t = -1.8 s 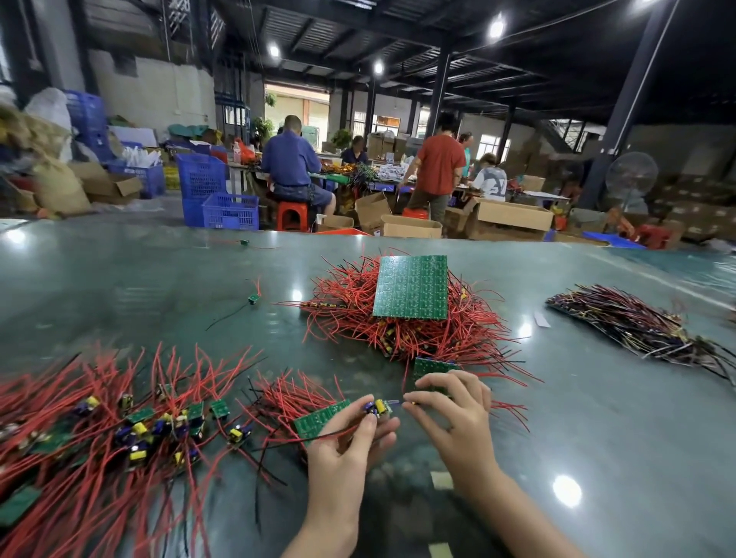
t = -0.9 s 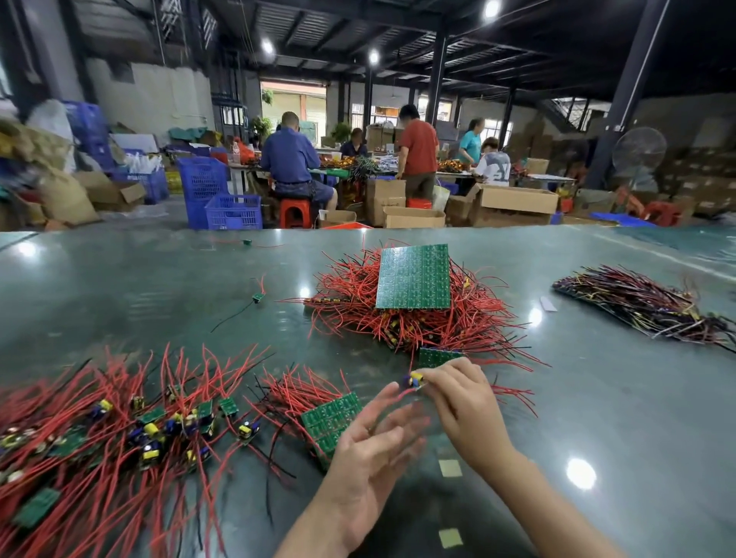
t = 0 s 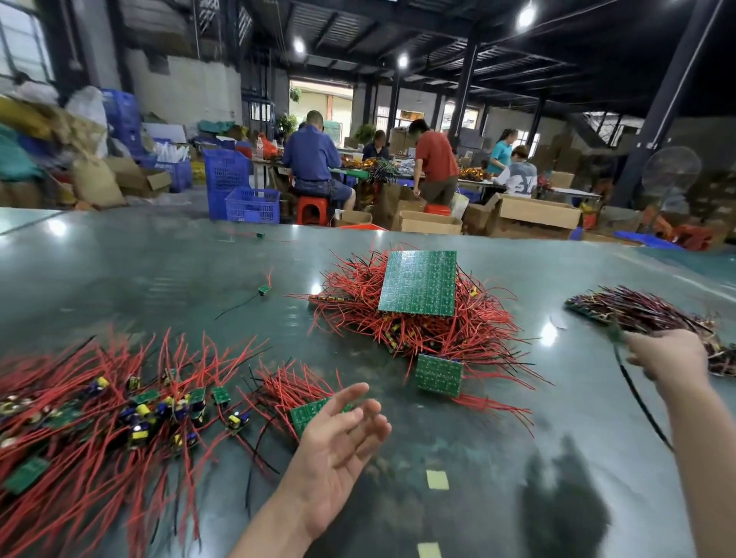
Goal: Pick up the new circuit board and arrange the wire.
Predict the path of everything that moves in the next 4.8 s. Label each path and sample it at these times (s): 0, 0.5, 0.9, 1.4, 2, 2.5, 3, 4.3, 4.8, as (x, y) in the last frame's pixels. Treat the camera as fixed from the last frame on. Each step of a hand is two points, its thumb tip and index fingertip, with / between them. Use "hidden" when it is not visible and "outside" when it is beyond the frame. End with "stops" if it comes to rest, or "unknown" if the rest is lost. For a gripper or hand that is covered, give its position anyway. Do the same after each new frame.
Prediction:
small driver board with dark twisted wires: (615, 334) (596, 371) stops
green circuit board panel with red wires: (313, 416) (331, 428) (365, 426) (371, 419) (373, 427) (367, 422) (372, 354) (386, 360) (386, 360)
small driver board with red and black wires: hidden hidden hidden hidden hidden hidden (433, 380) (392, 399) (373, 398)
left hand: (365, 417)/(372, 390) (307, 409)/(290, 388) (329, 440)/(325, 384) (385, 432)/(379, 402) (384, 440)/(368, 412) (378, 435)/(364, 415) (372, 361)/(333, 344) (384, 405)/(384, 388) (385, 411)/(382, 394)
right hand: (622, 335)/(626, 353) (357, 440)/(354, 400) (379, 417)/(365, 413) (385, 408)/(377, 392) (386, 419)/(380, 398) (381, 417)/(384, 403) (436, 374)/(438, 365) (406, 397)/(396, 390) (393, 414)/(388, 402)

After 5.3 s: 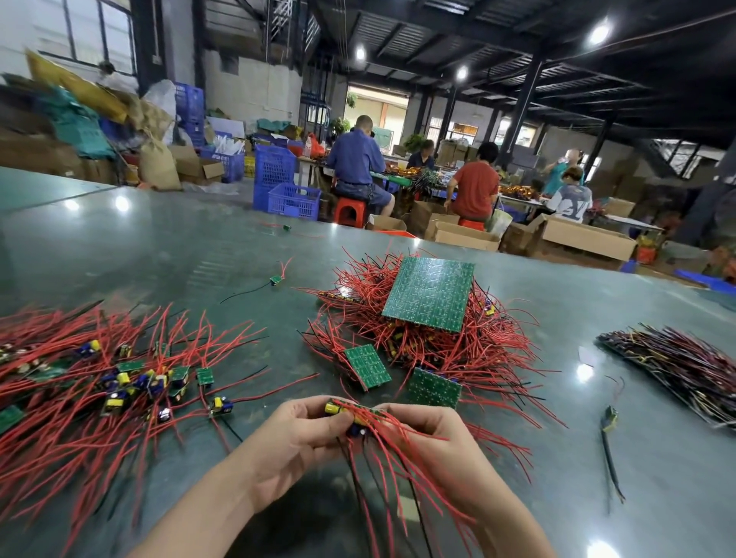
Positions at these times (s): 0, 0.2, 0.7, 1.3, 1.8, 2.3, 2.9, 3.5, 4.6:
small driver board with red wires: hidden (397, 407) (382, 411) (387, 424) (376, 429) (391, 415) (383, 414) (384, 407) (448, 380)
small driver board with red and black wires: (342, 414) (345, 412) (334, 414) (316, 416) stops
left hand: (355, 425)/(365, 417) (344, 404)/(357, 392) (391, 439)/(398, 433) (381, 439)/(383, 440) (369, 428)/(378, 440) (364, 430)/(380, 445) (365, 416)/(365, 436) (380, 427)/(381, 444) (388, 432)/(399, 455)
right hand: (364, 448)/(353, 441) (384, 414)/(374, 379) (369, 410)/(371, 393) (389, 400)/(385, 420) (402, 402)/(397, 417) (464, 369)/(450, 373) (381, 396)/(369, 401) (380, 408)/(386, 377) (454, 374)/(454, 354)

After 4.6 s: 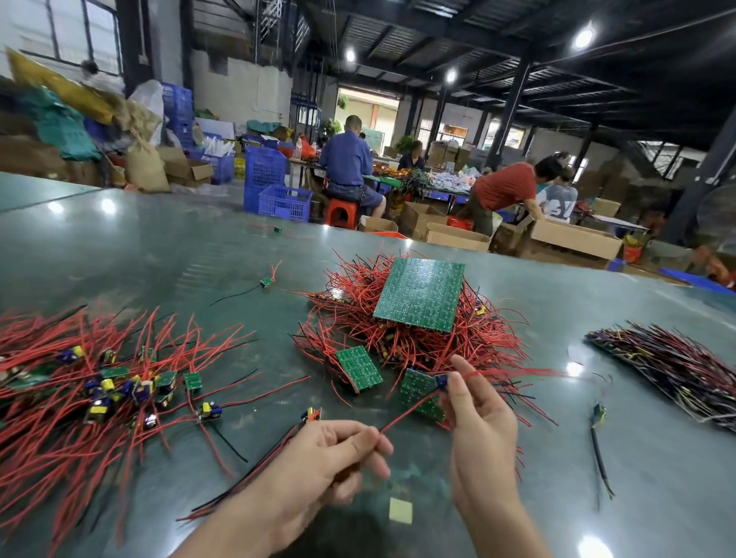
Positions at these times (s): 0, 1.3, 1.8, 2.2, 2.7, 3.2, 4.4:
small driver board with red wires: (443, 381) (195, 383) stops
small driver board with red wires: hidden hidden hidden hidden (403, 383) (351, 403) (366, 427)
small driver board with red and black wires: (312, 415) (351, 415) (353, 403) (353, 419) (391, 473) (327, 516) (327, 516)
left hand: (382, 435)/(394, 458) (347, 399)/(357, 396) (351, 421)/(357, 410) (356, 426)/(363, 416) (309, 420)/(331, 435) (345, 412)/(358, 400) (359, 437)/(374, 427)
right hand: (448, 374)/(448, 354) (350, 431)/(341, 403) unknown

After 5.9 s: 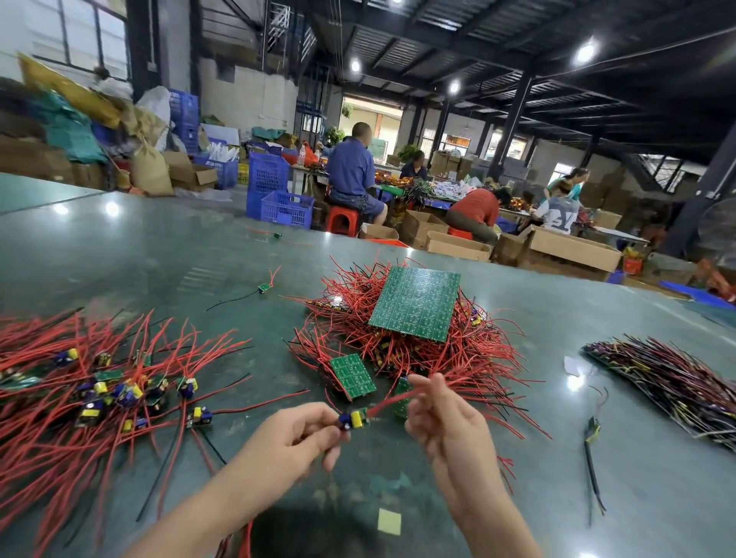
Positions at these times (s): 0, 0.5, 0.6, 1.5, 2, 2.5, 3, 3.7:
small driver board with red wires: (352, 420) (360, 424) (357, 427) (405, 401) (375, 407) (353, 424) (320, 399) (173, 384)
left hand: (336, 429)/(344, 440) (348, 431)/(345, 445) (346, 430)/(342, 446) (317, 420)/(309, 451) (337, 439)/(343, 378) (345, 428)/(356, 418) (313, 403)/(317, 398) (247, 467)/(220, 463)
right hand: (425, 381)/(398, 388) (353, 427)/(350, 417) (354, 433)/(347, 423) (406, 398)/(393, 402) (371, 410)/(367, 403) (372, 411)/(361, 423) (429, 386)/(413, 383) (395, 405)/(376, 403)

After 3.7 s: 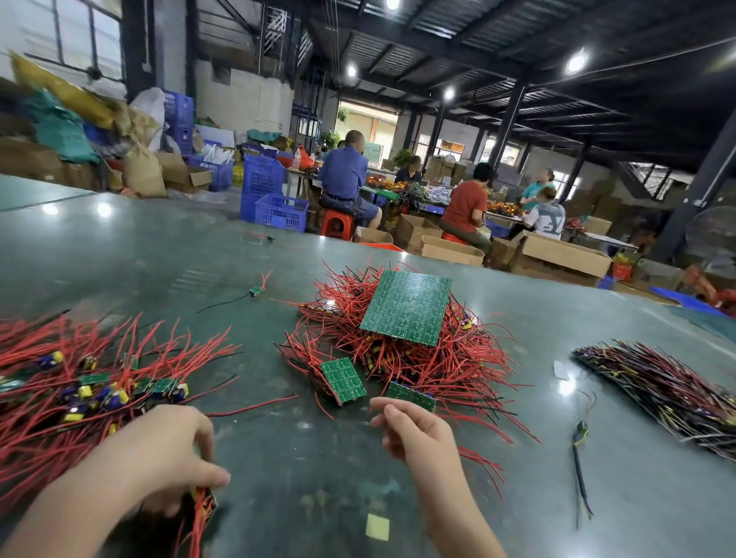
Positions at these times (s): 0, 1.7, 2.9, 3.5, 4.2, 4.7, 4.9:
small driver board with red wires: hidden (332, 433) (346, 441) (338, 440) (331, 440) (334, 430) (339, 433)
small driver board with red and black wires: (205, 502) (319, 428) hidden (311, 490) stops
left hand: (234, 472)/(206, 468) (322, 433)/(338, 426) (347, 436)/(349, 456) (351, 432)/(345, 461) (335, 433)/(339, 460) (332, 438)/(337, 448) (335, 438)/(336, 453)
right hand: (385, 409)/(365, 407) (332, 437)/(326, 446) (357, 422)/(341, 426) (372, 413)/(360, 413) (443, 386)/(433, 376) (339, 430)/(332, 413) (344, 428)/(330, 427)

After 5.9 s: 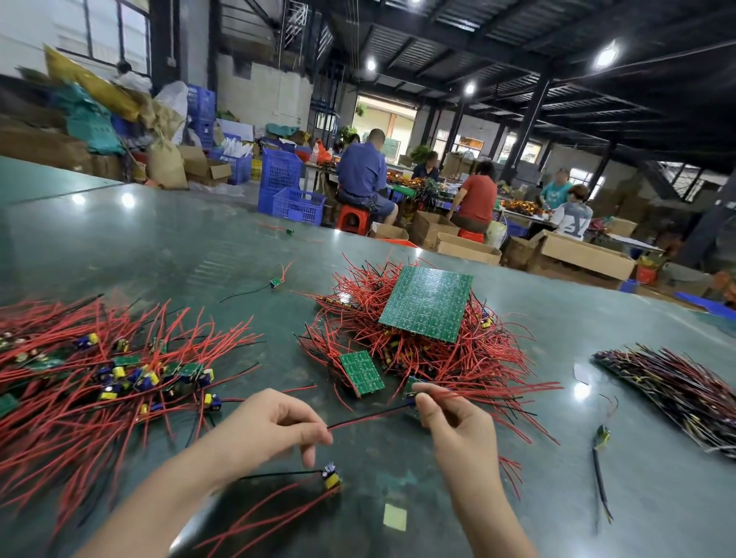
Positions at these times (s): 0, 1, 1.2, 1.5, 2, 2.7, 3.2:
small driver board with red wires: (414, 399) (275, 357) (252, 366) (217, 381) stops
small driver board with red and black wires: (330, 476) (330, 476) (331, 477) (336, 484) (356, 424) (357, 445) (354, 460)
left hand: (331, 430)/(331, 449) (281, 368)/(276, 354) (229, 380)/(245, 340) (297, 428)/(326, 422) (338, 448)/(355, 419) (368, 456)/(371, 456) (363, 450)/(370, 459)
right hand: (414, 396)/(407, 392) (339, 456)/(318, 442) (343, 456)/(313, 446) (322, 486)/(319, 467) (358, 425)/(353, 419) (352, 429)/(348, 433) (349, 432)/(348, 438)

